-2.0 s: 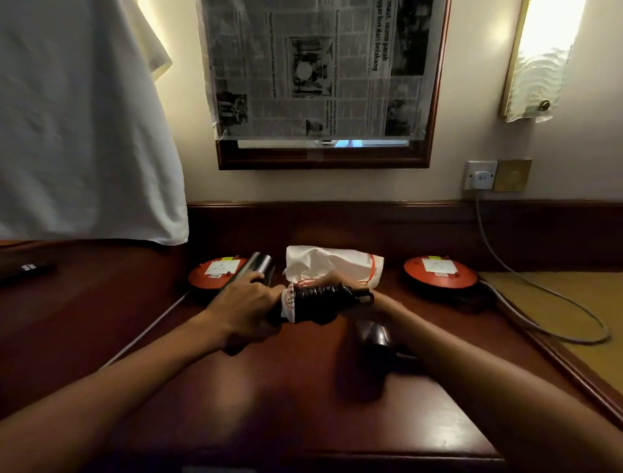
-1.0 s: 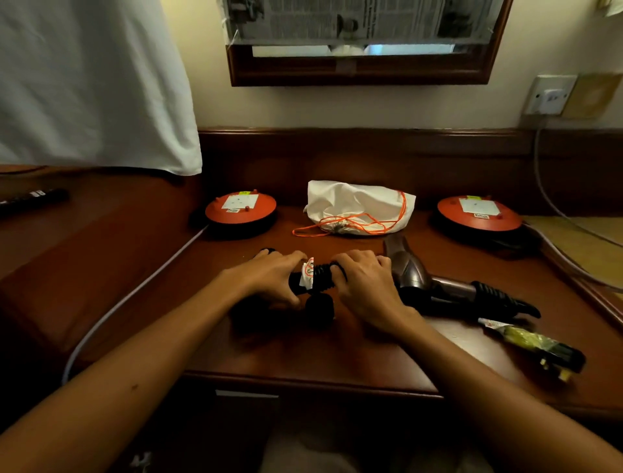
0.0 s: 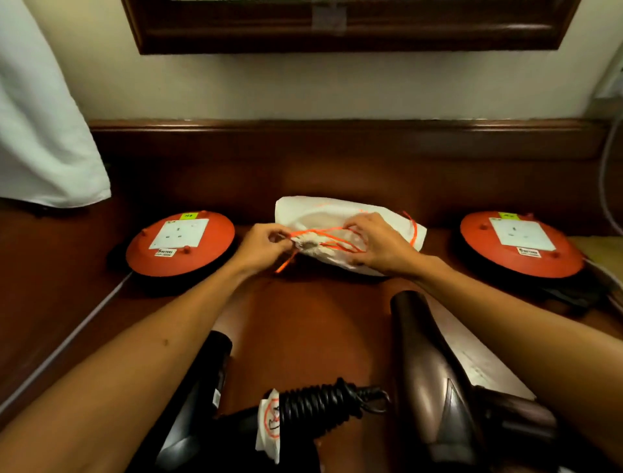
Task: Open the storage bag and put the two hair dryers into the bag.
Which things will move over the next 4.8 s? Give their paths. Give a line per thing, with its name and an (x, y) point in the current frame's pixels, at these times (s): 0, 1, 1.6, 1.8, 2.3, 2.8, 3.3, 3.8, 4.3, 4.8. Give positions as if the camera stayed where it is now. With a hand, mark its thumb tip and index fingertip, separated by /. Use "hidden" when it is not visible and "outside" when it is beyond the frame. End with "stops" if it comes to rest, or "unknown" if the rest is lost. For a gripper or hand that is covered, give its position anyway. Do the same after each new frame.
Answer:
white storage bag with orange drawstring: (346, 232) (344, 260) (373, 258) (369, 261) (383, 249) (368, 245) (349, 223) (361, 226) (354, 240) (321, 264)
left hand: (290, 246)/(296, 240) (304, 216)/(294, 164) (204, 240)/(178, 224) (290, 248)/(298, 244) (354, 268)/(348, 269) (360, 201)/(349, 198) (329, 189)/(307, 176) (273, 207)/(324, 192) (265, 233)/(293, 148) (271, 278)/(275, 239)
right hand: (346, 261)/(344, 230) (390, 239)/(386, 236) (389, 283)/(402, 276) (374, 263)/(373, 257) (355, 271)/(357, 250) (382, 198)/(382, 201) (377, 235)/(358, 162) (458, 168)/(457, 175) (432, 252)/(426, 180) (400, 263)/(364, 203)

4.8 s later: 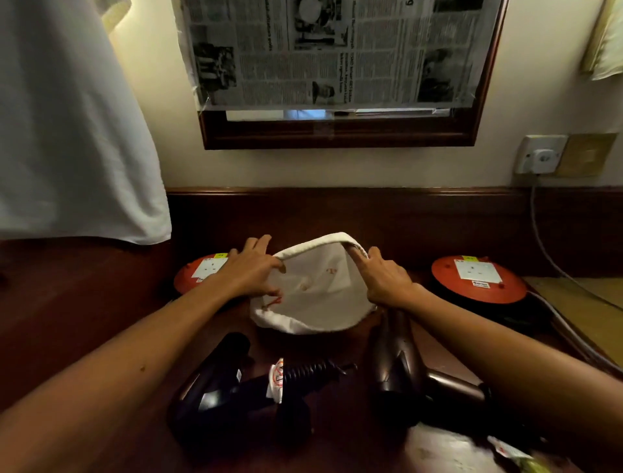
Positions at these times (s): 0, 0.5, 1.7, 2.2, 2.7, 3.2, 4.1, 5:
bronze hair dryer: (417, 375) (417, 375) (401, 321) (346, 295) (354, 307) (351, 294) (333, 311) (330, 302)
white storage bag with orange drawstring: (316, 286) (322, 301) (313, 317) (327, 309) (349, 310) (350, 304) (355, 303) (349, 295)
left hand: (281, 294)/(285, 268) (314, 266)/(335, 240) (334, 285)/(352, 262) (327, 282)/(362, 244) (338, 291)/(370, 248) (324, 297)/(366, 259) (314, 285)/(331, 292) (317, 286)/(332, 261)
right hand: (373, 286)/(346, 243) (395, 307)/(382, 284) (471, 418)/(436, 381) (409, 341)/(395, 321) (365, 316)/(356, 303) (357, 277)/(354, 284) (336, 357)/(307, 329) (332, 344)/(318, 316)

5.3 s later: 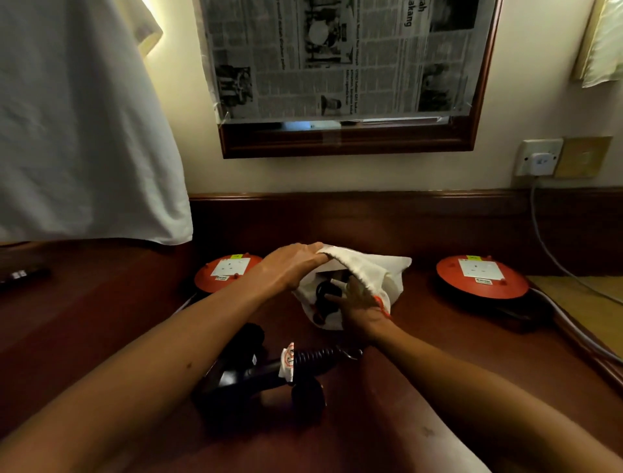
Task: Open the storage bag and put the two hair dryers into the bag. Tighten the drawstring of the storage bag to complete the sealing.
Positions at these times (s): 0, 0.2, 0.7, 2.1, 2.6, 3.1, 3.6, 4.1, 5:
black hair dryer: (253, 375) (253, 375) (262, 379) (340, 293) hidden hidden hidden hidden hidden
white storage bag with orange drawstring: (352, 281) (354, 282) (354, 288) (365, 287) (363, 291) (359, 290) (361, 304) (358, 302) (361, 295)
left hand: (300, 276)/(329, 255) (291, 278)/(315, 266) (294, 282)/(304, 283) (313, 291)/(348, 257) (312, 326)/(320, 301) (278, 346)/(282, 346) (263, 341)/(267, 339) (298, 344)/(292, 331) (317, 335)/(316, 345)
right hand: (334, 317)/(332, 293) (295, 310)/(297, 311) (297, 387)/(274, 359) (349, 253)/(357, 258) (335, 320)/(334, 299) (373, 322)/(368, 307) (463, 341)/(456, 336) (420, 335)/(418, 337) (406, 347)/(408, 355)

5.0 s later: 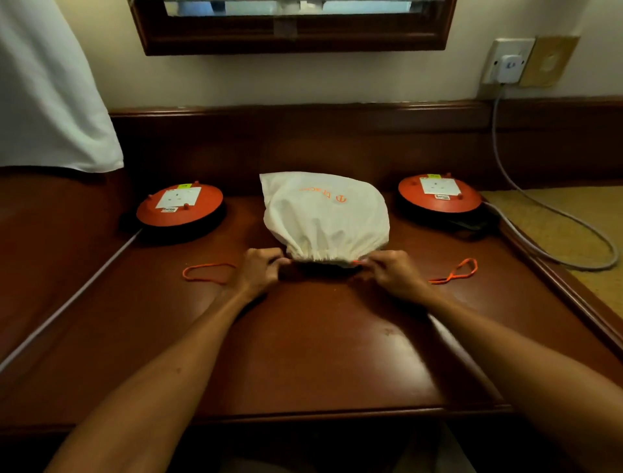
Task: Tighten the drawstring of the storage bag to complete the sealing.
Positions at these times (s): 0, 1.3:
white storage bag with orange drawstring: (325, 216) (291, 208)
left hand: (282, 260)/(281, 270) (282, 185)/(267, 179)
right hand: (369, 264)/(371, 271) (329, 199)/(329, 182)

